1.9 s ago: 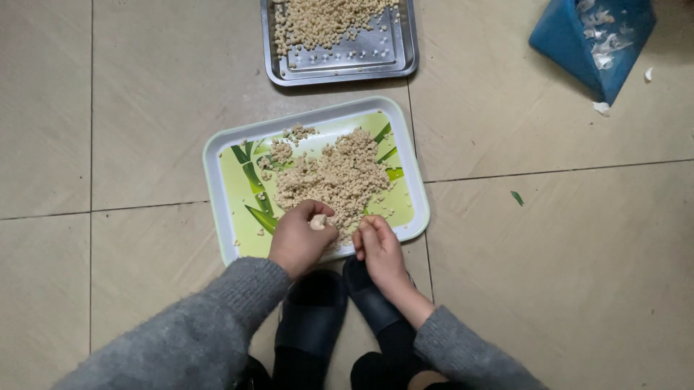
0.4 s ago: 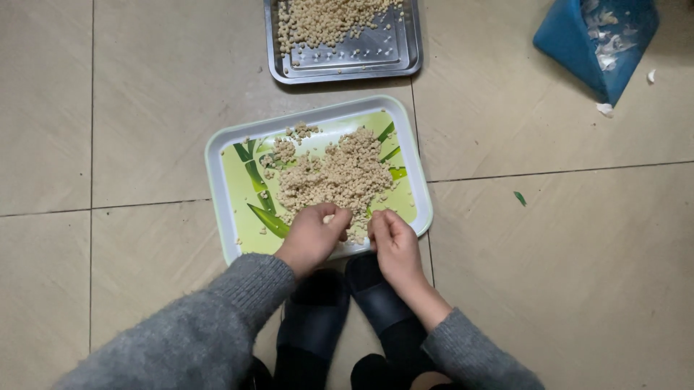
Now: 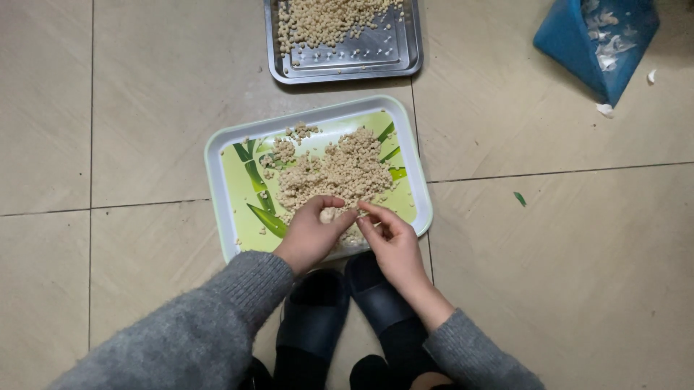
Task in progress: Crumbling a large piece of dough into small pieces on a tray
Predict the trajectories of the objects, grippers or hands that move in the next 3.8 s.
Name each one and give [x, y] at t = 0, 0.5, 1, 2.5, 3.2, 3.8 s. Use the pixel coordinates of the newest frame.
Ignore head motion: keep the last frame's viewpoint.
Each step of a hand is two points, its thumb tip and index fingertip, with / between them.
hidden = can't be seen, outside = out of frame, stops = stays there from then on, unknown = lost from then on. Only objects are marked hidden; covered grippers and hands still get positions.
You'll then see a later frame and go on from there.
pale lump of dough: [330, 214] [328, 220] [301, 204] [332, 214] [289, 196] [330, 211]
left hand: [360, 218]/[345, 208] [345, 227]/[341, 221] [324, 209]/[321, 208] [350, 210]/[339, 218] [298, 183]/[292, 195] [330, 204]/[324, 199]
right hand: [359, 226]/[361, 203] [350, 230]/[346, 231] [364, 213]/[362, 227] [344, 232]/[348, 218] [361, 223]/[363, 202] [346, 229]/[346, 231]

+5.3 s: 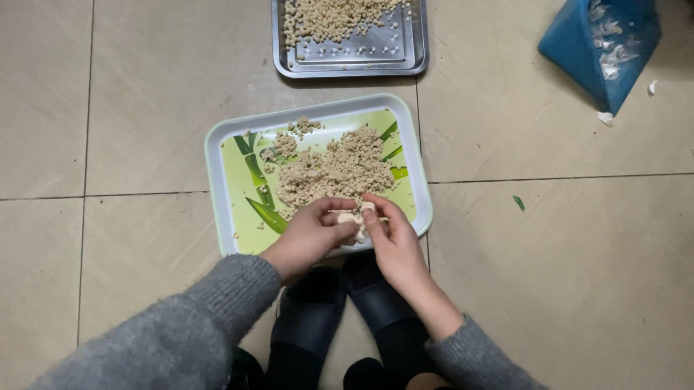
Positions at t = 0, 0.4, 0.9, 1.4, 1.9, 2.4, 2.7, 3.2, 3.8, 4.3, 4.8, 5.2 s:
pale lump of dough: [350, 219] [346, 215] [299, 194] [346, 208] [339, 201] [293, 187] [335, 227] [324, 181] [329, 203] [307, 194] [320, 205] [335, 213]
left hand: [354, 227]/[348, 208] [351, 226]/[342, 211] [315, 201]/[316, 190] [348, 209]/[338, 201] [337, 198]/[327, 186] [298, 181]/[301, 177] [354, 196]/[361, 210] [343, 188]/[335, 197] [345, 213]/[340, 210] [335, 206]/[328, 213] [325, 200]/[330, 207] [333, 208]/[333, 203]
right hand: [369, 213]/[363, 196] [357, 225]/[355, 224] [368, 221]/[359, 186] [358, 223]/[357, 206] [361, 220]/[360, 214] [367, 215]/[367, 222] [366, 215]/[362, 208] [366, 213]/[364, 212] [364, 219]/[366, 201] [363, 216]/[355, 221] [390, 203]/[371, 192] [348, 235]/[346, 217]

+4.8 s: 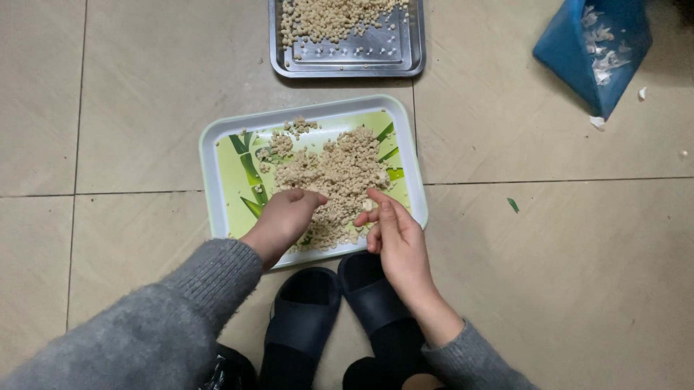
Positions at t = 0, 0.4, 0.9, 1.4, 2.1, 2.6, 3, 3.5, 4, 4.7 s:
pale lump of dough: [317, 205] [332, 213] [318, 212] [325, 219] [317, 197] [314, 211] [306, 201] [325, 210] [294, 193] [322, 208]
left hand: [322, 200]/[327, 207] [330, 208]/[329, 202] [336, 222]/[327, 213] [322, 211]/[339, 210] [323, 203]/[320, 203] [334, 219]/[328, 216] [320, 209]/[320, 198] [341, 212]/[333, 212] [314, 195]/[309, 196] [323, 211]/[326, 210]
right hand: [387, 203]/[368, 193] [345, 235]/[343, 217] [340, 238]/[339, 236] [356, 221]/[352, 215] [369, 219]/[358, 209] [356, 227]/[355, 207] [358, 221]/[360, 197] [353, 224]/[350, 215] [381, 202]/[367, 205] [343, 219]/[343, 217]

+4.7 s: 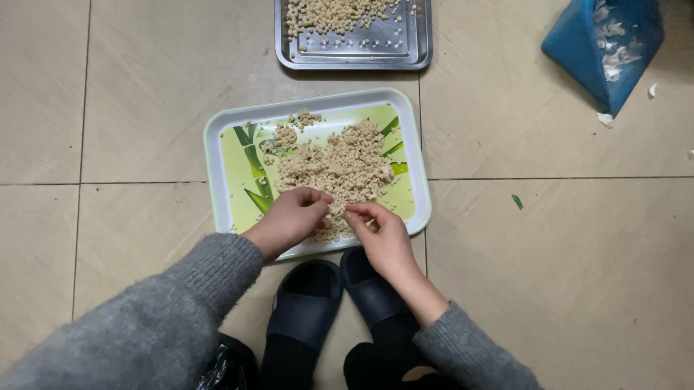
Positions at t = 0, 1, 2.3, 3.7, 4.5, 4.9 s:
left hand: [328, 209]/[331, 208] [317, 191]/[314, 190] [319, 193]/[315, 192] [322, 217]/[320, 201] [332, 222]/[331, 209] [318, 206]/[315, 195]
right hand: [348, 217]/[347, 215] [365, 205]/[356, 225] [351, 218]/[351, 222] [354, 216]/[361, 196] [340, 229]/[340, 223] [341, 230]/[346, 228]

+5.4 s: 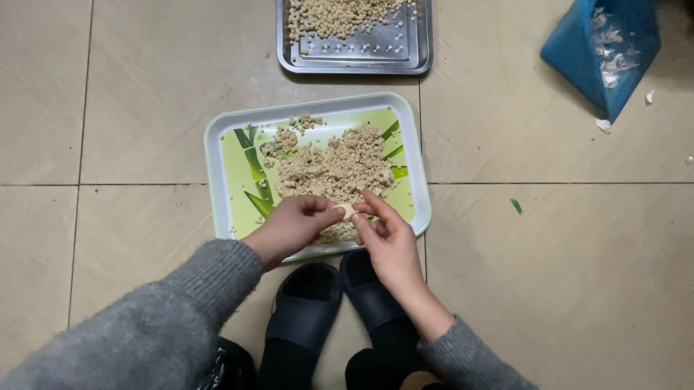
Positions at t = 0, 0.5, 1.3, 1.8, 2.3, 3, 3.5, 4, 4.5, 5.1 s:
pale lump of dough: [344, 210] [340, 207] [322, 201] [339, 215] [335, 205] [343, 215] [315, 197] [325, 207] [330, 221] [324, 216]
left hand: [341, 214]/[336, 215] [341, 211]/[334, 205] [320, 207]/[315, 205] [341, 220]/[334, 214] [334, 210]/[328, 207] [341, 218]/[336, 220] [316, 207]/[310, 208] [326, 216]/[317, 213] [328, 227]/[325, 223] [324, 221]/[318, 219]
right hand: [357, 221]/[368, 192] [350, 222]/[351, 214] [360, 214]/[361, 195] [347, 227]/[348, 219] [355, 223]/[356, 222] [344, 228]/[345, 220] [340, 229]/[347, 220] [347, 223]/[345, 211] [340, 230]/[338, 224] [351, 226]/[345, 196]

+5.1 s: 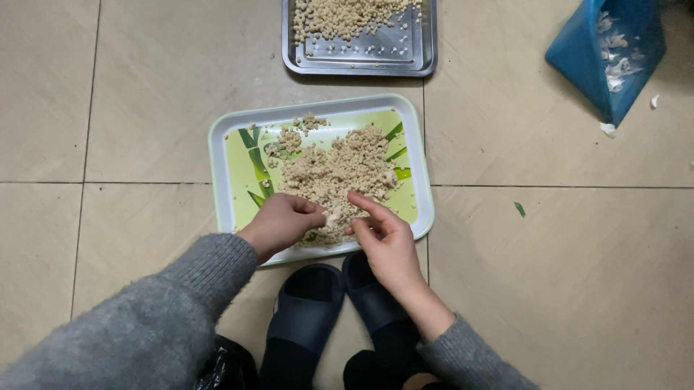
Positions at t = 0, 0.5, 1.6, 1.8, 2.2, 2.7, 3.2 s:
pale lump of dough: [327, 216] [337, 231] [308, 204] [327, 219] [330, 223] [309, 198] hidden
left hand: [327, 220]/[322, 219] [335, 231]/[329, 240] [310, 209]/[303, 206] [325, 220]/[321, 218] [330, 222]/[325, 228] [308, 202]/[299, 207] [336, 224]/[339, 232]
right hand: [355, 225]/[349, 196] [348, 210]/[349, 197] [357, 209]/[348, 203] [346, 226]/[342, 204] [335, 233]/[335, 220] [340, 223]/[343, 225] [344, 230]/[338, 224]

